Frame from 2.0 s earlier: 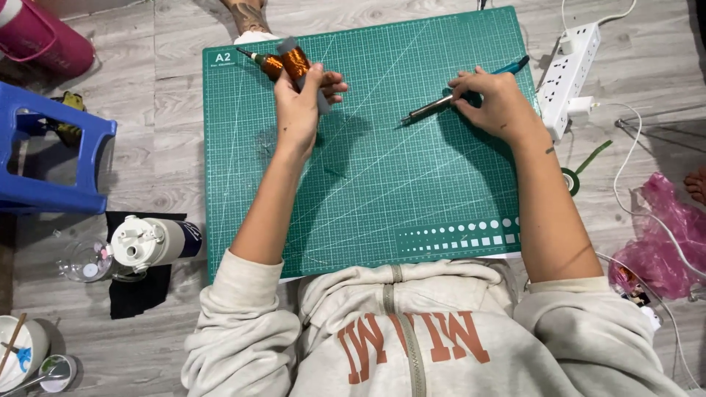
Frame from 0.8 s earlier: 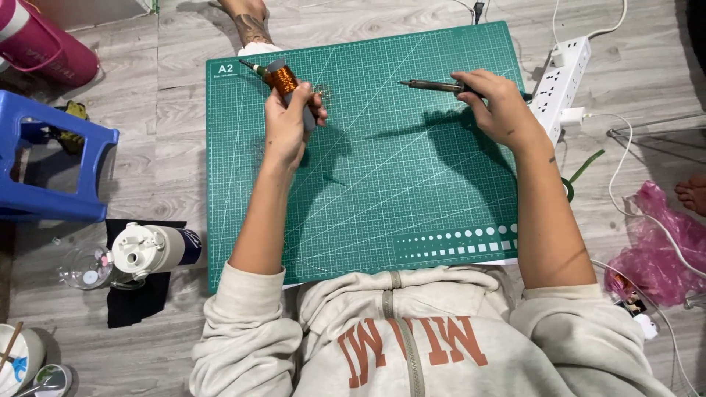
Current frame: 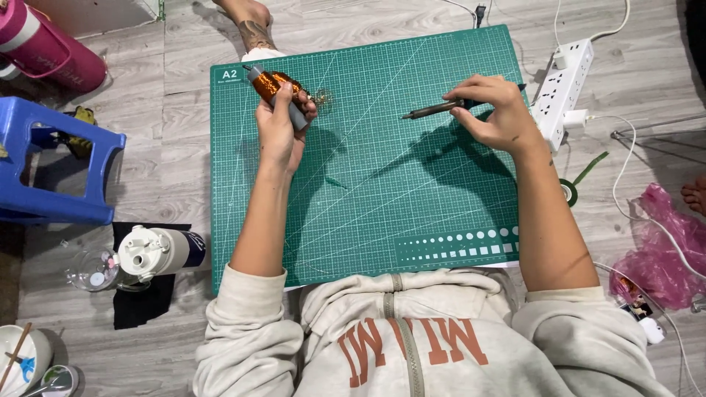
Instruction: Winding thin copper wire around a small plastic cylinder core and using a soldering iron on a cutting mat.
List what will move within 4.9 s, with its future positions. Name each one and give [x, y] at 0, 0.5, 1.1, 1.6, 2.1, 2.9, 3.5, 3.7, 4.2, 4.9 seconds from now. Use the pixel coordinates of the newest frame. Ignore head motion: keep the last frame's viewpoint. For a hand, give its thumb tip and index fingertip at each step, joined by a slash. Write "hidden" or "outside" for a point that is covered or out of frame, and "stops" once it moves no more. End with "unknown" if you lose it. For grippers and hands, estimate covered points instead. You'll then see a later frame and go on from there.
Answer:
gray plastic cylinder wound with copper wire: [271, 92] [282, 89] [296, 93] [305, 102] [298, 102] [294, 104] [254, 95] [256, 97] [293, 115] [343, 124]
teal and black soldering iron: [466, 103] [474, 85] [477, 84] [481, 85] [490, 79] [491, 81] [523, 74] [483, 95] [468, 108] [468, 108]
left hand: [288, 86]/[291, 85] [302, 90]/[303, 90] [317, 97]/[317, 99] [336, 116]/[323, 106] [323, 107]/[315, 104] [319, 106]/[313, 102] [288, 92]/[279, 96] [297, 95]/[283, 106] [332, 117]/[325, 125] [375, 137]/[363, 137]
right hand: [453, 112]/[447, 98] [453, 90]/[463, 68] [458, 86]/[474, 72] [460, 87]/[476, 76] [475, 80]/[489, 70] [476, 83]/[492, 73] [507, 71]/[525, 62] [466, 99]/[482, 91] [557, 38]/[545, 25] [385, 140]/[383, 134]

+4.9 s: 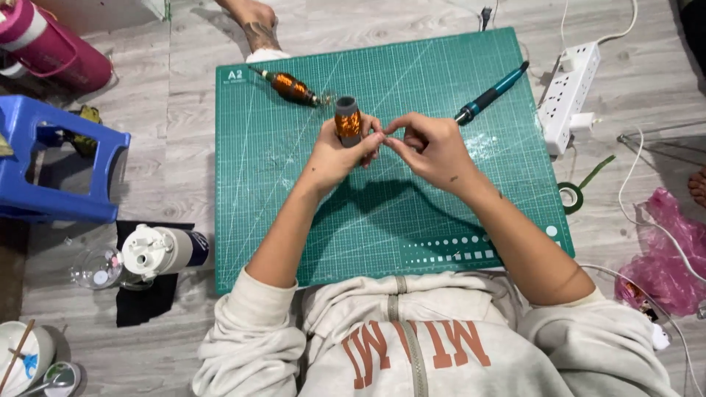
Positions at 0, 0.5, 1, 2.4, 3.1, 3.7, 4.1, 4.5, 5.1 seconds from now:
gray plastic cylinder wound with copper wire: [349, 122] [353, 122] [355, 125] [366, 130] [370, 137] [358, 130] stops
left hand: [380, 135]/[369, 136] [381, 135]/[369, 135] [383, 138]/[371, 139] [386, 148]/[381, 144] [390, 152]/[384, 152] [390, 146]/[376, 147] stops
right hand: [391, 138]/[389, 132] [399, 135]/[395, 133] [402, 133]/[403, 133] [401, 146]/[397, 142] [404, 148]/[399, 147] [407, 145]/[403, 141] [407, 151]/[399, 142] [404, 146]/[405, 138] [404, 143]/[404, 141]

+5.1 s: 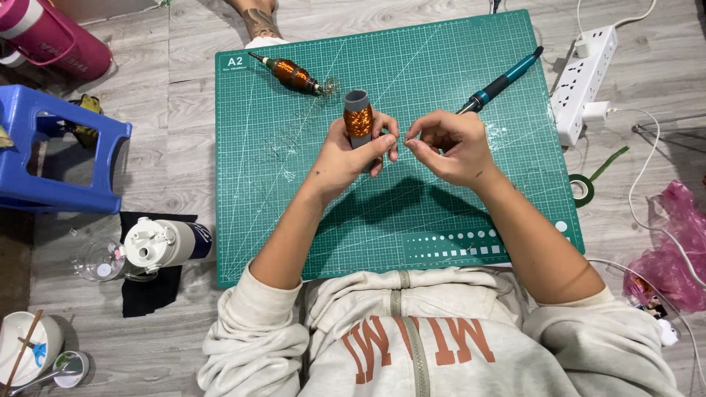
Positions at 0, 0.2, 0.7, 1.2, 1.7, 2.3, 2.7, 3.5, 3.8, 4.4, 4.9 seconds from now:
gray plastic cylinder wound with copper wire: [359, 119] [360, 124] [366, 129] [357, 122] [359, 121] [361, 128] [363, 131] [375, 144] [377, 139] [373, 135] [367, 131]
left hand: [395, 136]/[376, 138] [395, 137]/[377, 139] [398, 133]/[384, 141] [396, 130]/[377, 139] [395, 130]/[379, 136] [396, 129]/[378, 141] [398, 131]/[378, 144] [399, 131]/[390, 139] [399, 132]/[392, 138] [401, 134]/[399, 137] [402, 130]/[389, 140]
right hand: [408, 136]/[409, 134] [409, 134]/[410, 133] [410, 132]/[409, 131] [406, 134]/[411, 134] [406, 137]/[403, 142] [412, 128]/[412, 129] [410, 128]/[410, 131] [413, 132]/[411, 134] [413, 123]/[410, 126] stops

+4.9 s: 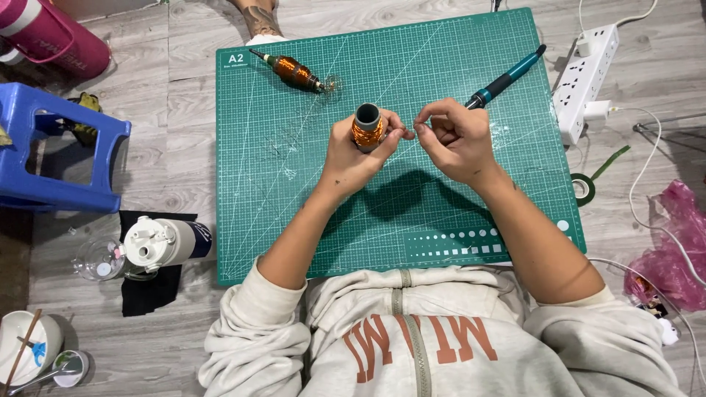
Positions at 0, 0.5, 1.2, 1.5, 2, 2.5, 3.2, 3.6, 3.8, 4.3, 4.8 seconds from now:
gray plastic cylinder wound with copper wire: [367, 129] [364, 125] [366, 124] [368, 126] [371, 127] [370, 126] [358, 114] [364, 113] [373, 122] [367, 112] [367, 129]
left hand: [403, 128]/[390, 138] [403, 138]/[381, 144] [399, 142]/[377, 141] [398, 144]/[378, 142] [403, 145]/[383, 143] [404, 143]/[384, 141] [394, 131]/[373, 132] [383, 119]/[387, 111] [389, 132]/[394, 110] [378, 118]/[367, 85] [382, 144]/[376, 128]
right hand: [418, 121]/[416, 124] [414, 126]/[407, 127] [411, 139]/[414, 132] [410, 147]/[412, 136] [412, 150]/[411, 140] [414, 147]/[406, 149] [398, 132]/[401, 132] [412, 122]/[414, 125] [421, 113]/[425, 118] [409, 135]/[412, 132] [401, 154]/[405, 149]

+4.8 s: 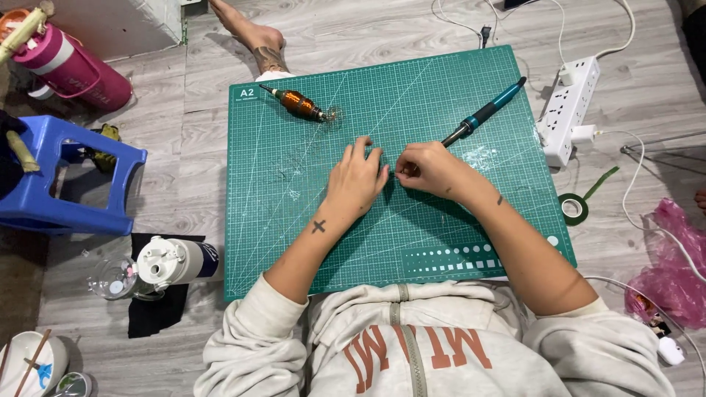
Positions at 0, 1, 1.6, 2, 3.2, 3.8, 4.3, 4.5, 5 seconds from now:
gray plastic cylinder wound with copper wire: [370, 154] [385, 178] [388, 180] [389, 181] [384, 173] stops
left hand: [383, 168]/[378, 153] [396, 177]/[404, 170] [400, 179]/[405, 173] [400, 180]/[404, 175] [399, 173]/[402, 171] [404, 175]/[402, 168] [399, 169]/[398, 167] stops
right hand: [401, 176]/[404, 173] [518, 387]/[512, 326] unknown

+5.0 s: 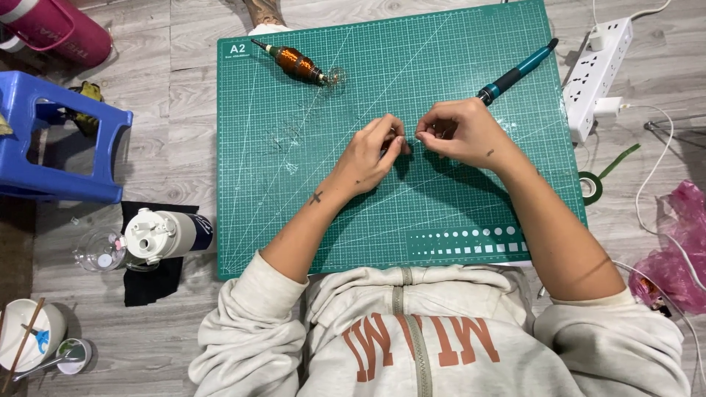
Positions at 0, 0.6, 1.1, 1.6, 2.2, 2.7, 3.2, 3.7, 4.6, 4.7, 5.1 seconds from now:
left hand: [401, 138]/[402, 137] [400, 135]/[401, 135] [406, 149]/[409, 146] [411, 146]/[409, 141] [415, 145]/[412, 138] [412, 145]/[412, 137] stops

